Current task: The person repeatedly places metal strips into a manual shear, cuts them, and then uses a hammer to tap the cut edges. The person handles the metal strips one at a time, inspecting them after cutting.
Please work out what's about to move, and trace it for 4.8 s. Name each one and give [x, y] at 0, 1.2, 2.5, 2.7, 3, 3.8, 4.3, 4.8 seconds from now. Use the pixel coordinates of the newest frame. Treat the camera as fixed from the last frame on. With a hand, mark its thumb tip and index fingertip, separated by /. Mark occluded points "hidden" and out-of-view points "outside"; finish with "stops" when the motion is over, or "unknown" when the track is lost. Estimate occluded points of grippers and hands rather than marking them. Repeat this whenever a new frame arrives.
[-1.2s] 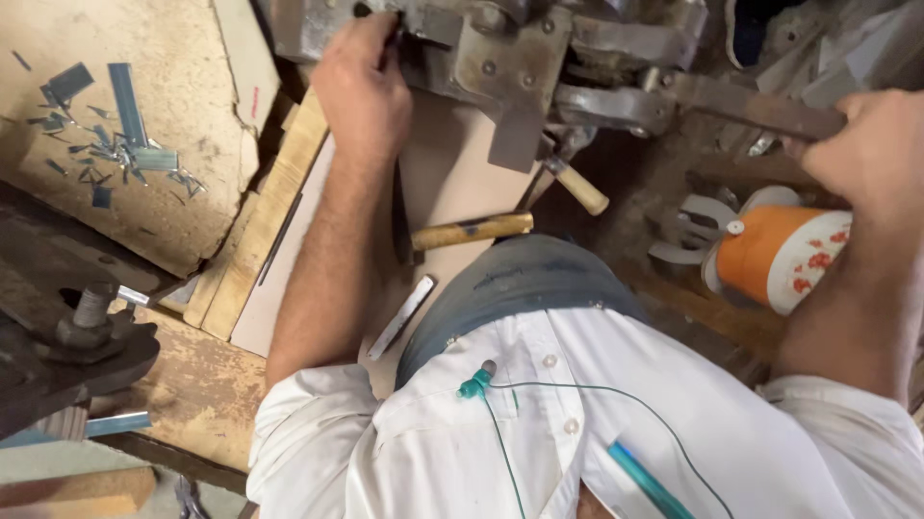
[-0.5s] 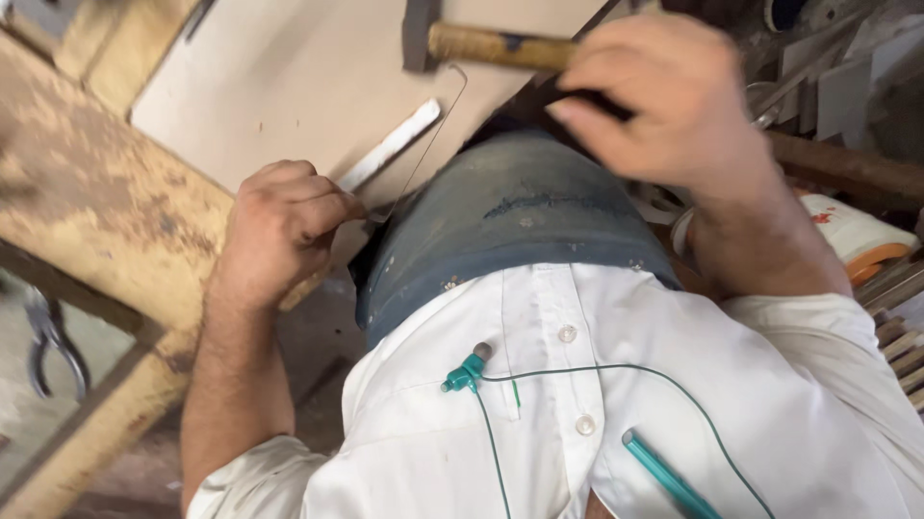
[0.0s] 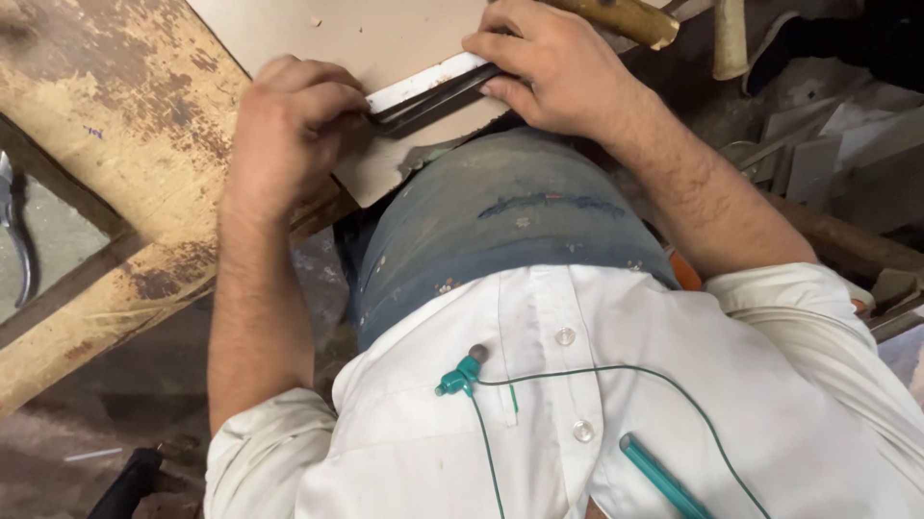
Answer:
bent dark metal strip: [430, 105] outside outside outside outside outside outside outside
white-faced wooden template block: [426, 82] [459, 34] [419, 60] stops
left hand: [360, 111]/[361, 100] [423, 9]/outside outside outside outside outside outside outside
right hand: [488, 89]/[474, 44] [511, 103]/[504, 51] outside outside outside outside outside outside

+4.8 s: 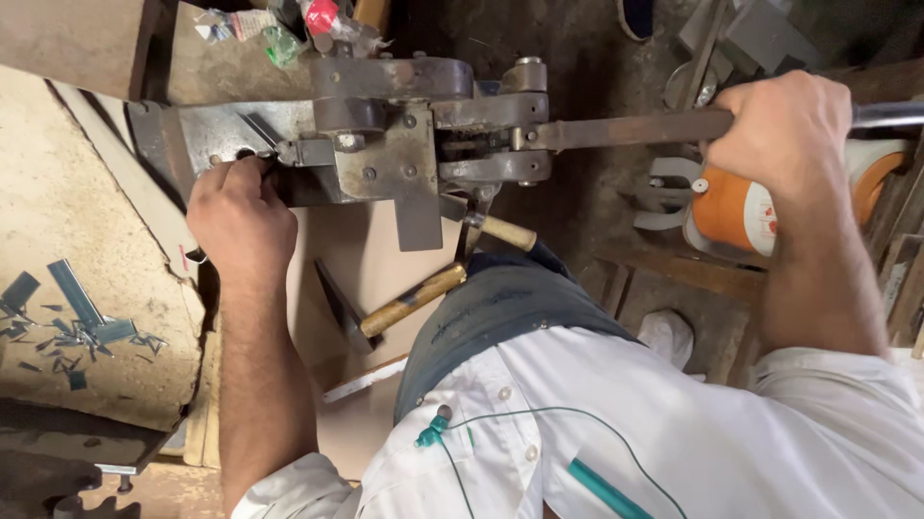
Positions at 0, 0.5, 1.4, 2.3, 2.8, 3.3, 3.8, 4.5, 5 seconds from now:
bent dark metal strip: [267, 156] [256, 163] [321, 431] [329, 327] [326, 322] [326, 325] [325, 324] [309, 314] [359, 332]
white-faced wooden template block: [365, 379] [365, 379] [383, 384] [331, 311] [336, 313] [337, 317] [338, 323] [350, 307] [379, 317]
long steel shear lever: [693, 125] [690, 131] [590, 92] hidden hidden hidden hidden hidden hidden
left hand: [258, 187]/[265, 170] [257, 196]/[256, 180] [286, 428]/[285, 418] [300, 323]/[293, 298] [299, 318]/[293, 290] [299, 322]/[294, 289] [300, 323]/[298, 291] [322, 321]/[325, 311] [351, 332]/[357, 318]
right hand: [715, 154]/[714, 132] [678, 156]/[700, 122] [413, 376]/[387, 362] [357, 348]/[347, 312] [376, 363]/[326, 302] [377, 369]/[326, 305] [377, 374]/[321, 312] [385, 305]/[346, 295] [370, 339]/[375, 303]

